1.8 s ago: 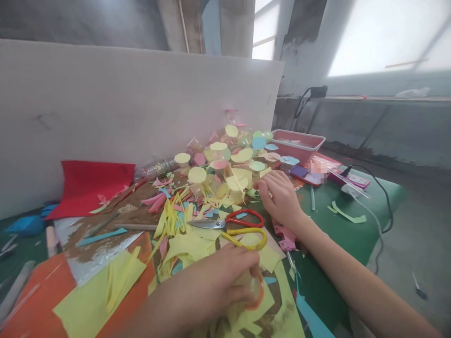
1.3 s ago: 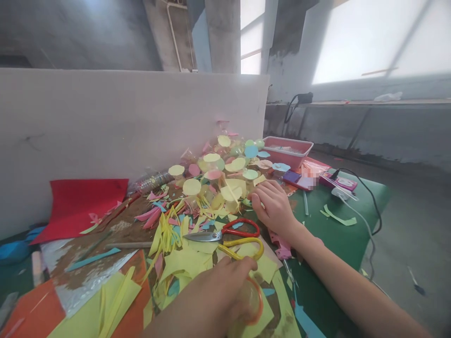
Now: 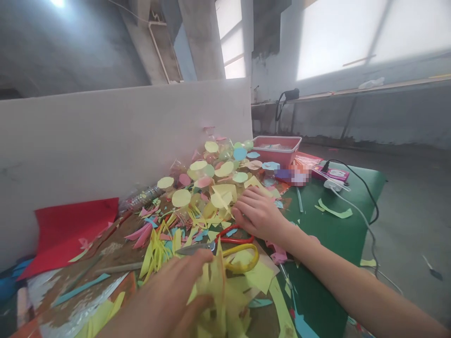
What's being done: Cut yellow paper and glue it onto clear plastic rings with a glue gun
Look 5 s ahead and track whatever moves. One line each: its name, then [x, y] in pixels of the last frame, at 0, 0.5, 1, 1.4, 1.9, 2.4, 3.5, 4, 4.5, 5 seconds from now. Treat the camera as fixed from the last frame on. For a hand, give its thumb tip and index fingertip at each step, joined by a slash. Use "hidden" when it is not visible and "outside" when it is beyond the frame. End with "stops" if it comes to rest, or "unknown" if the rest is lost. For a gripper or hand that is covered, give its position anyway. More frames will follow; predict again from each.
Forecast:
clear plastic ring with yellow paper: [216, 284] [188, 218] [183, 213] [170, 211] [160, 209] [157, 210] [168, 212] [174, 217] [180, 221] [182, 223]
scissors with red and yellow handles: [222, 247] [214, 249] [213, 252] [211, 241] [215, 223] [218, 213] [215, 227] stops
left hand: [203, 294]/[212, 263] [186, 223]/[184, 209] [188, 230]/[178, 203] [177, 218]/[173, 201] [164, 230]/[167, 204] [152, 210]/[155, 199] [164, 210]/[166, 197] [172, 214]/[175, 202] [182, 217]/[185, 207] [186, 221]/[188, 209]
right hand: [233, 209]/[238, 221] [224, 252]/[229, 246] [228, 257]/[228, 247] [226, 246]/[219, 245] [229, 232]/[227, 224] [211, 233]/[221, 230] [205, 249]/[221, 249] [209, 246]/[221, 251] [208, 244]/[217, 252] [209, 241]/[221, 252]

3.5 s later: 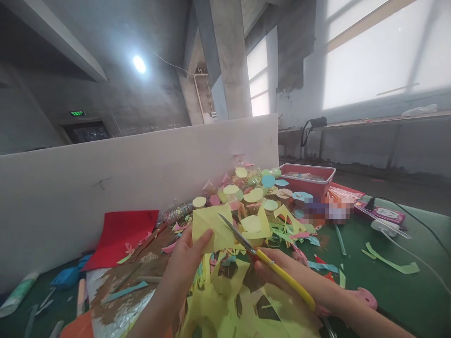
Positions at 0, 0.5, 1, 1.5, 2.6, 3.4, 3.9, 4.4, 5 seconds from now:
clear plastic ring with yellow paper: [213, 228] [217, 233] [222, 238] [223, 241] [219, 245] [216, 243] [216, 238] [215, 236] [219, 239]
left hand: [213, 226]/[209, 214] [218, 231]/[215, 219] [227, 235]/[224, 225] [229, 239]/[227, 228] [227, 236]/[222, 227] [223, 233]/[219, 228] [226, 234]/[220, 227] [223, 233]/[216, 226] [227, 235]/[221, 230]

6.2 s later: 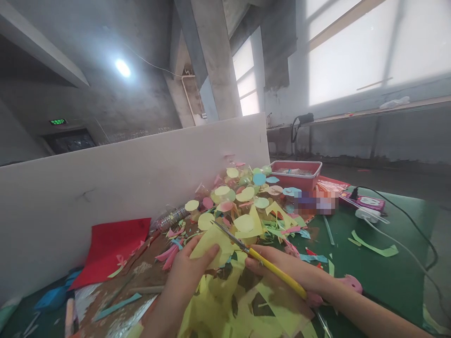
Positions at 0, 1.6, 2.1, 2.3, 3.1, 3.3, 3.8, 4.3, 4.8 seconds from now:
clear plastic ring with yellow paper: [212, 247] [206, 240] [209, 244] [207, 243] [209, 245] stops
left hand: [219, 243]/[210, 234] [209, 235]/[207, 230] [213, 238]/[209, 230] [211, 238]/[205, 230] [215, 239]/[213, 234] stops

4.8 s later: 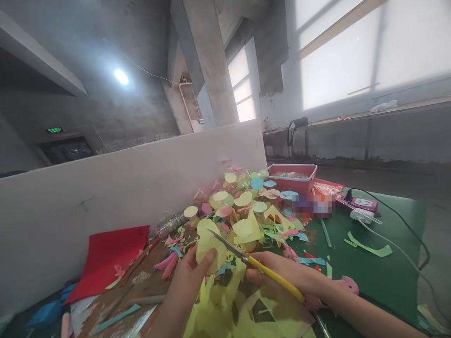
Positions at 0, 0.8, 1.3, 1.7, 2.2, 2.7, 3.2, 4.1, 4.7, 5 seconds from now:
clear plastic ring with yellow paper: [211, 251] [210, 254] [210, 253] [208, 253] [210, 254] [211, 266] [202, 252] [213, 262] [210, 259] [209, 261]
scissors with red and yellow handles: [248, 259] [249, 260] [250, 262] [248, 259] [248, 258] [250, 247] [249, 257] [240, 268] stops
left hand: [216, 247]/[216, 242] [217, 246]/[215, 236] [217, 246]/[214, 238] [215, 246]/[213, 237] [218, 252]/[217, 244] [216, 260]/[215, 259] [203, 251]/[196, 236] [214, 269]/[220, 266] [216, 263]/[216, 268] [216, 263]/[214, 273]
right hand: [244, 278]/[256, 281] [244, 278]/[259, 282] [247, 281]/[256, 282] [243, 276]/[265, 279] [243, 279]/[265, 281] [242, 260]/[263, 273] [245, 277]/[254, 279] [249, 283]/[254, 261] [253, 283]/[254, 260] [248, 286]/[253, 262]

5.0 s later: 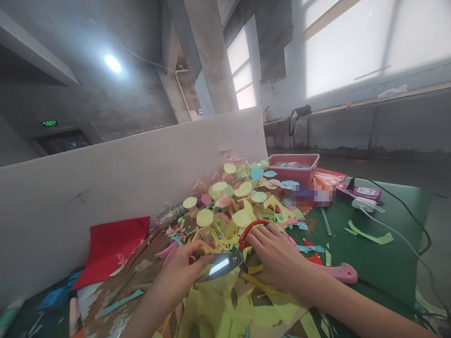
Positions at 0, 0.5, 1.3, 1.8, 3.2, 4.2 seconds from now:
clear plastic ring with yellow paper: [207, 251] [206, 251] [205, 242] [207, 245] [200, 240] [215, 248]
scissors with red and yellow handles: [238, 257] [239, 259] [240, 249] [241, 248] [258, 227] [259, 224]
left hand: [214, 252]/[212, 261] [213, 250]/[212, 262] [211, 238]/[213, 247] [213, 241]/[215, 253] [205, 235]/[201, 241] [223, 254]/[221, 240]
right hand: [246, 273]/[251, 251] [244, 277]/[251, 251] [250, 264]/[251, 242] [248, 265]/[252, 241] [253, 233]/[255, 249] [259, 224]/[259, 250]

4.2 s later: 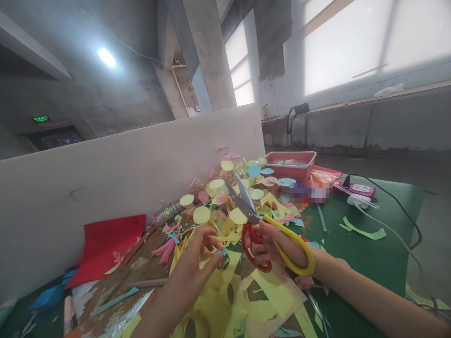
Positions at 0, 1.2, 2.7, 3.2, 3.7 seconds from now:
clear plastic ring with yellow paper: [211, 245] [192, 239] [217, 237] [215, 252] [219, 304]
scissors with red and yellow handles: [255, 221] [250, 228] [238, 259] stops
left hand: [218, 251]/[217, 237] [188, 231]/[180, 239] [217, 247]/[222, 226] [211, 264]/[213, 242] [204, 319]/[216, 289]
right hand: [255, 220]/[255, 247] [239, 240]/[256, 266] unknown

